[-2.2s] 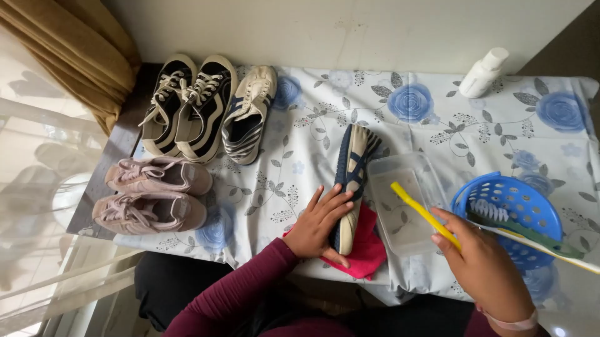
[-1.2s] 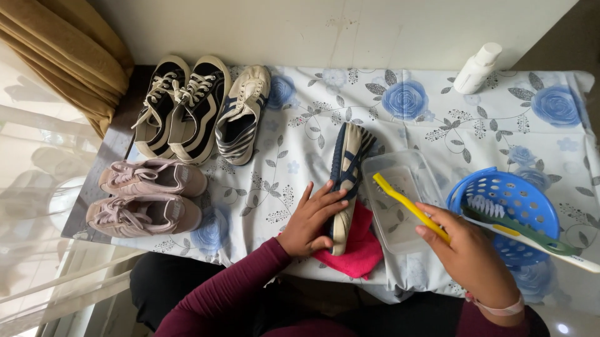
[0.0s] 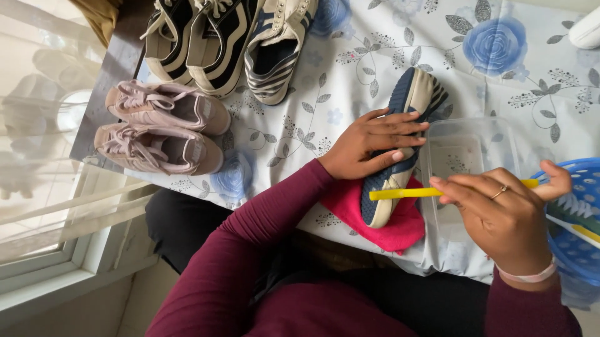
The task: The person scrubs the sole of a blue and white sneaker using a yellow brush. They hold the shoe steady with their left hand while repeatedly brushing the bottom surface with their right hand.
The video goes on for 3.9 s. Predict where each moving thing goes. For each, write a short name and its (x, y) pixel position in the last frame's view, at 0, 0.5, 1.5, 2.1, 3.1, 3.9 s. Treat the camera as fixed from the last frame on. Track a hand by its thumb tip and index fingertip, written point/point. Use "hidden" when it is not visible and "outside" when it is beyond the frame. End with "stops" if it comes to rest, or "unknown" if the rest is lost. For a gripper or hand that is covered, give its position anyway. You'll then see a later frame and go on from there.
yellow toothbrush: (453, 190) (454, 193) (455, 186) (456, 194) (463, 199) (458, 202)
right hand: (462, 176)/(432, 186) (461, 177)/(432, 188) (468, 174)/(431, 178) (469, 183)/(433, 188) (465, 185)/(441, 193) (459, 195)/(438, 199)

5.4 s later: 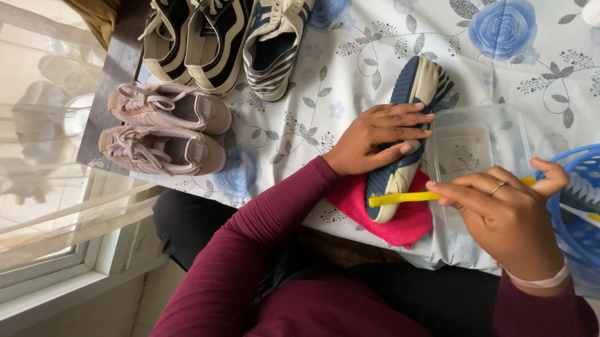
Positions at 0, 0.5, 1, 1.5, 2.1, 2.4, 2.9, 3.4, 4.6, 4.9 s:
yellow toothbrush: (454, 194) (456, 200) (451, 196) (460, 186) (463, 183) (464, 190) (462, 197) (462, 200) (462, 206) (462, 207)
left hand: (412, 147)/(430, 133) (410, 146)/(429, 135) (410, 146)/(430, 134) (411, 146)/(430, 136) (410, 146)/(429, 135) (410, 146)/(430, 136) (405, 158)/(431, 139) (404, 165)/(433, 148) stops
right hand: (453, 184)/(430, 188) (460, 192)/(434, 195) (452, 184)/(429, 192) (467, 177)/(438, 182) (466, 174)/(441, 177) (465, 182)/(441, 184) (454, 197)/(438, 193) (459, 197)/(442, 195) (466, 199)/(439, 205) (467, 198)/(437, 205)

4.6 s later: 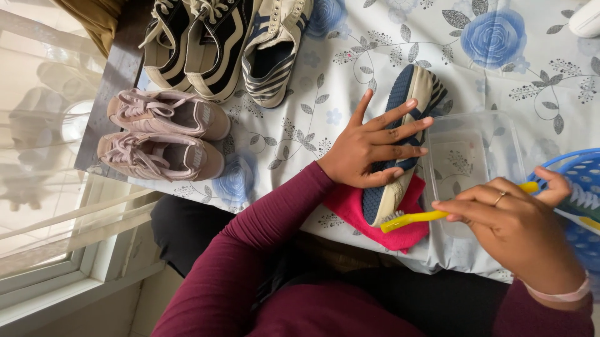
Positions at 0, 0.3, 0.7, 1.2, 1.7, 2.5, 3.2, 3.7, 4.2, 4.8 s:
yellow toothbrush: (457, 210) (457, 210) (447, 215) (450, 214) (442, 216) (455, 213) (452, 210) (447, 217) (461, 209) (453, 213)
right hand: (461, 202)/(435, 208) (462, 202)/(433, 209) (443, 208)/(429, 216) (454, 206)/(432, 213) (440, 209)/(425, 216) (462, 203)/(431, 210) (455, 201)/(429, 204) (447, 212)/(425, 213) (462, 202)/(437, 205) (463, 205)/(430, 209)

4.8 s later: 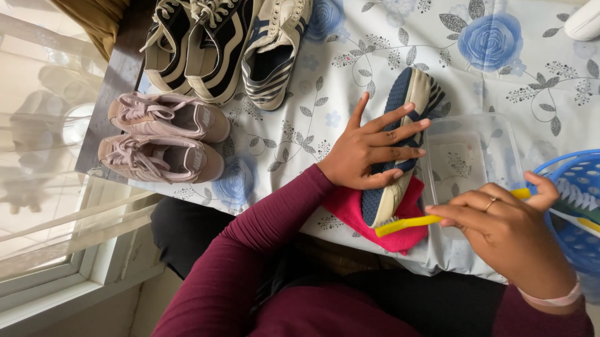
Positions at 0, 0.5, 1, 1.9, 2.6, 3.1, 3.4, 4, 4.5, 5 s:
yellow toothbrush: (452, 215) (450, 213) (457, 210) (460, 206) (460, 204) (456, 203) (501, 179) (497, 186) (502, 183) (493, 189)
right hand: (462, 207)/(429, 211) (453, 206)/(427, 209) (460, 204)/(435, 205) (456, 201)/(439, 202) (461, 196)/(437, 201) (459, 197)/(434, 201) (503, 176)/(500, 166) (505, 193)/(491, 172) (513, 191)/(499, 170) (500, 199)/(489, 175)

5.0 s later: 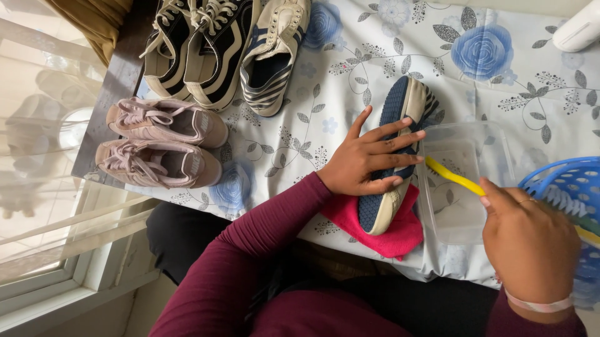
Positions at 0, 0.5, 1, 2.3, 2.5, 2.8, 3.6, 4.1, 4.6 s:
yellow toothbrush: (487, 195) (491, 194) (482, 221) (464, 219) (459, 227) (453, 223) (445, 217) (452, 214) (454, 209)
left hand: (401, 178)/(422, 161) (402, 176)/(423, 161) (398, 166)/(421, 159) stops
right hand: (494, 204)/(483, 181) (507, 201)/(492, 181) (464, 218)/(452, 205) (457, 216)/(439, 211) (458, 223)/(434, 218) (450, 218)/(431, 217) (445, 212)/(422, 210) (446, 216)/(427, 205) (455, 208)/(431, 201)

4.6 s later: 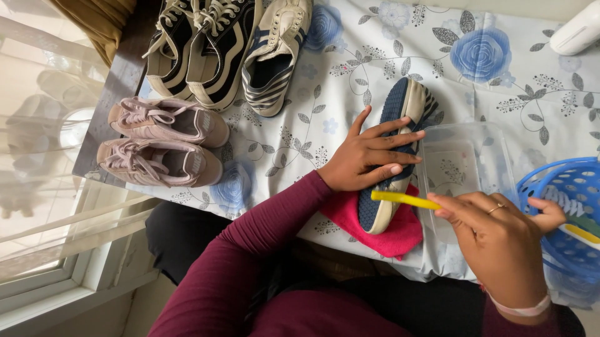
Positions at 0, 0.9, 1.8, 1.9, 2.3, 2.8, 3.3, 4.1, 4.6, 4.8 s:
yellow toothbrush: (453, 209) (448, 224) (448, 230) (447, 230) (453, 230) (457, 227) (464, 216) (445, 232) (457, 228) (444, 232)
right hand: (454, 208)/(430, 201) (440, 225)/(421, 217) (446, 228)/(421, 223) (444, 228)/(421, 224) (456, 231)/(425, 225) (451, 229)/(430, 223) (461, 214)/(436, 207) (440, 235)/(420, 231) (456, 229)/(432, 226) (441, 234)/(420, 231)

